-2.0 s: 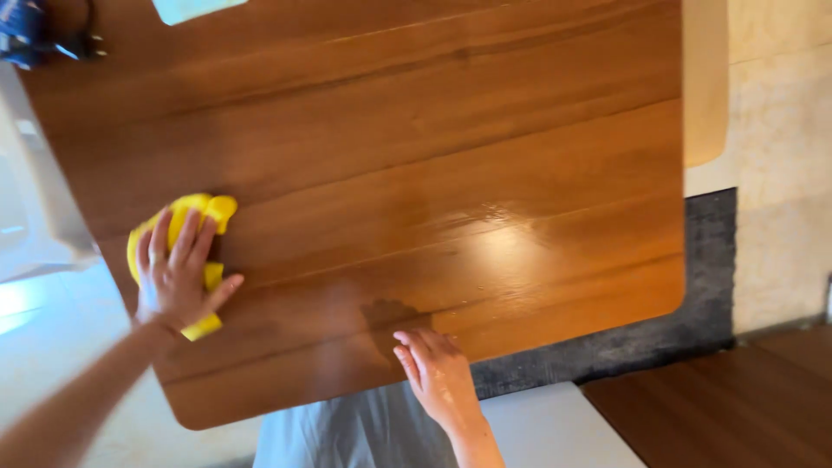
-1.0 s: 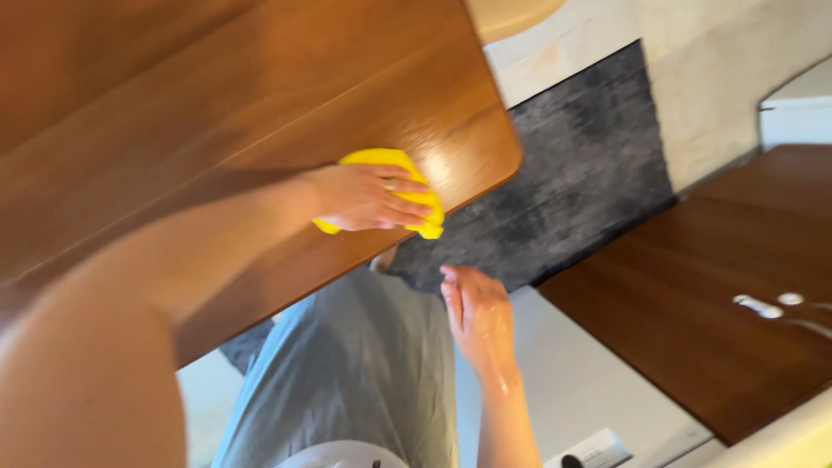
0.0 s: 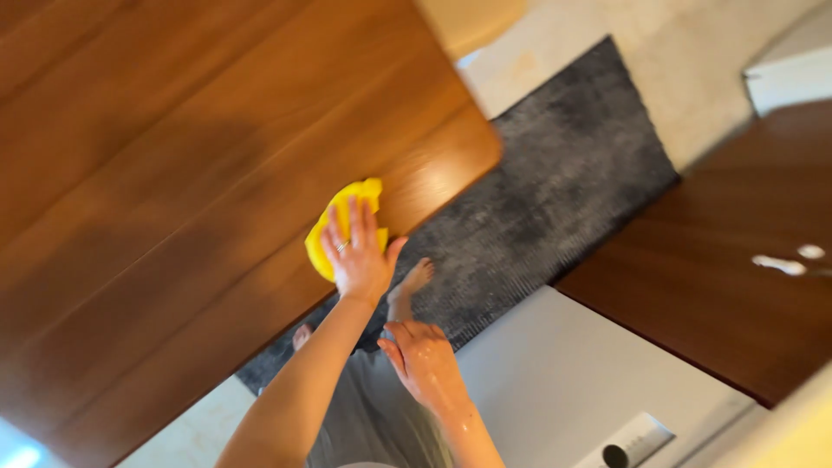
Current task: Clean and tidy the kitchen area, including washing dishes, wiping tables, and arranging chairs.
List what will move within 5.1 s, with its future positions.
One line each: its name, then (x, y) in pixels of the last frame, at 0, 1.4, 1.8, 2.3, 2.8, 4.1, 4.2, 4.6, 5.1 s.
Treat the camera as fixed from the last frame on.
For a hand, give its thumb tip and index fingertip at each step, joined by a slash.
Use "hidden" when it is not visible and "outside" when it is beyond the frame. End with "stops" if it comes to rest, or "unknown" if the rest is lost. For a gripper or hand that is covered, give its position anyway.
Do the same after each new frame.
yellow cleaning cloth: (346, 229) outside outside outside outside outside outside outside outside
left hand: (401, 239)/(363, 205) outside outside outside outside outside outside outside outside
right hand: (381, 345)/(389, 330) outside outside outside outside outside outside outside outside

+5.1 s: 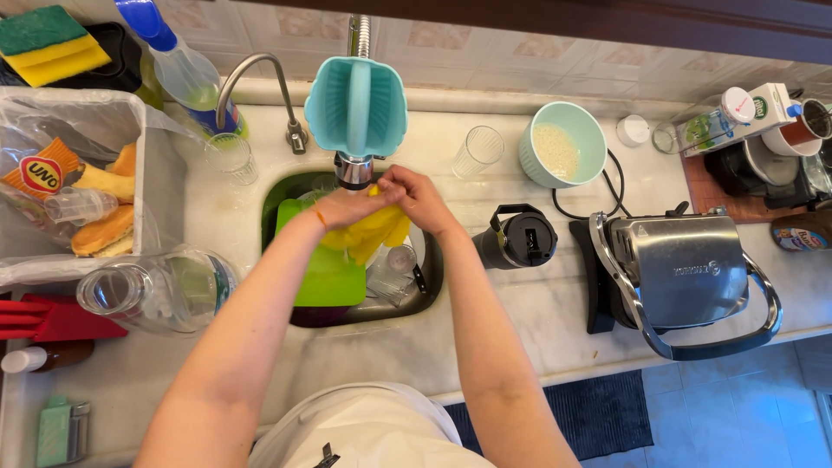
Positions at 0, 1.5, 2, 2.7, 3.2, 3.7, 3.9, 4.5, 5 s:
yellow cleaning cloth: (370, 229) (330, 227) (368, 234) (342, 231) (315, 209) (349, 208) (364, 200) (347, 208) (364, 225)
left hand: (393, 196)/(386, 184) (329, 191)/(338, 201) (393, 198)/(379, 180) (361, 207)/(354, 181) (294, 177)/(289, 164) (372, 222)/(347, 175) (372, 227)/(364, 206) (347, 207)/(361, 210) (358, 240)/(350, 235)
right hand: (384, 184)/(386, 191) (333, 179)/(341, 181) (392, 185)/(396, 191) (366, 182)/(359, 174) (318, 239)/(322, 221) (346, 213)/(350, 181) (377, 181)/(379, 165) (370, 250)/(367, 206) (362, 222)/(358, 206)

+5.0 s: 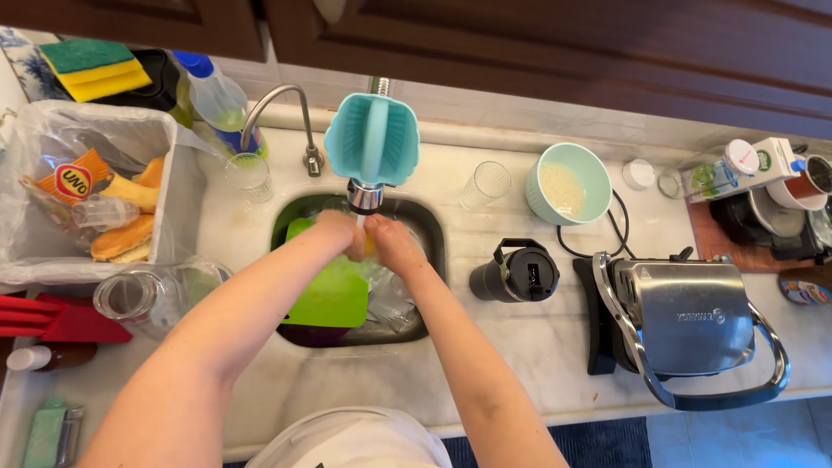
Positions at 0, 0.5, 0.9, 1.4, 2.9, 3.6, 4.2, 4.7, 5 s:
yellow cleaning cloth: (368, 243) (365, 278) (345, 301) (181, 359) (178, 353) (178, 353) hidden hidden hidden
left hand: (361, 258)/(354, 252) (358, 255)/(355, 252) (332, 293)/(332, 288) (214, 384)/(189, 364) (378, 264)/(365, 276) (323, 288)/(331, 282) (418, 407)/(441, 371) outside outside
right hand: (366, 240)/(364, 225) (347, 279)/(359, 282) (329, 316)/(334, 310) (332, 223)/(322, 226) (337, 264)/(336, 244) (351, 305)/(364, 282) (417, 437)/(460, 410) outside outside

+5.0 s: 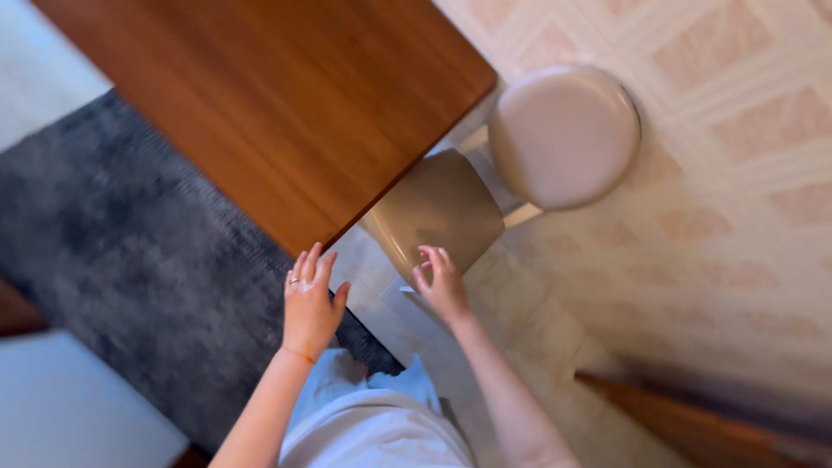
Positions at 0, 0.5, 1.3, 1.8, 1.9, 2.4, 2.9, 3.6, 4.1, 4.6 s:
beige padded chair: (449, 212) (449, 212) (449, 249) (470, 278) (468, 279) (510, 306) (489, 307) (404, 171) (386, 58) (410, 66)
left hand: (343, 289)/(330, 257) (418, 194)/(414, 171) (430, 216)/(420, 200) (422, 206)/(414, 219) (430, 219)/(423, 230) (518, 295)/(503, 277) (462, 309)/(456, 281) (332, 61)/(318, 60) outside (196, 21)/outside
right hand: (413, 273)/(419, 250) (454, 198)/(464, 181) (546, 201)/(546, 200) (595, 307)/(600, 300) (582, 328)/(590, 322) (543, 393)/(537, 398) (666, 302)/(654, 316) (538, 249)/(530, 253) (460, 149)/(459, 153) (356, 192)/(373, 202)

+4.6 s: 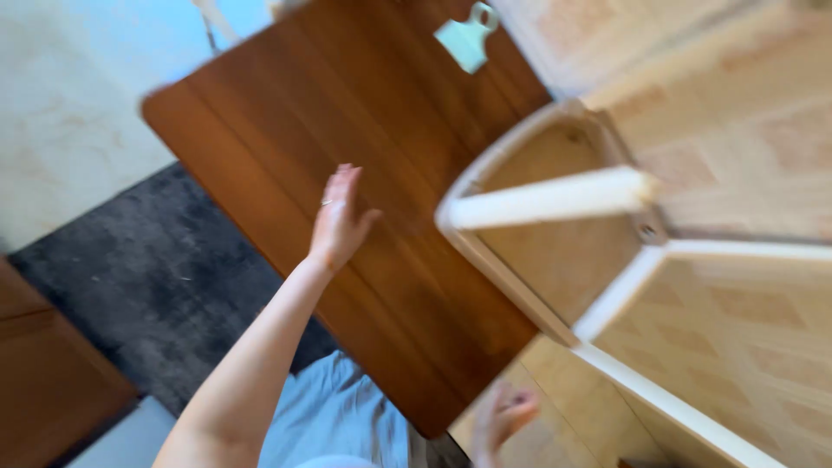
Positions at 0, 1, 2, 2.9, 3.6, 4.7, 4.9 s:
dark gray ribbed rug: (156, 286) (156, 286) (156, 286) (156, 286) (329, 417) (315, 422) (298, 448)
wooden drop-leaf table: (364, 195) (345, 196) (418, 257) (520, 323) stops
left hand: (373, 211)/(354, 167) (296, 246)/(322, 242) (302, 372)/(333, 363) (359, 408)/(372, 389) (378, 417)/(383, 405) (381, 431)/(349, 451) outside
right hand: (499, 375)/(513, 383) (360, 378)/(364, 363) (421, 318)/(424, 313) (404, 342)/(402, 332) (371, 334)/(383, 316) (353, 392)/(356, 384) (345, 430)/(346, 424)

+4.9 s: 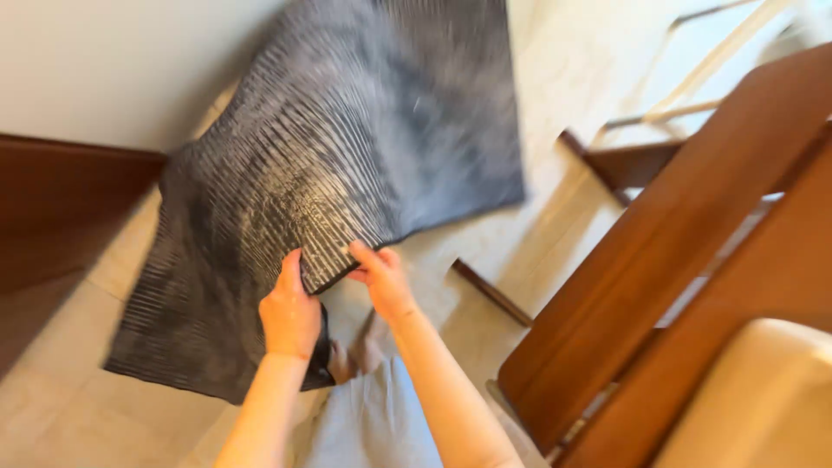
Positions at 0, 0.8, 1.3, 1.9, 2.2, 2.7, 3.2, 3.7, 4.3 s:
dark gray ribbed rug: (325, 182) (462, 200) (445, 336) outside outside outside outside outside outside
right hand: (360, 243)/(353, 242) outside unknown

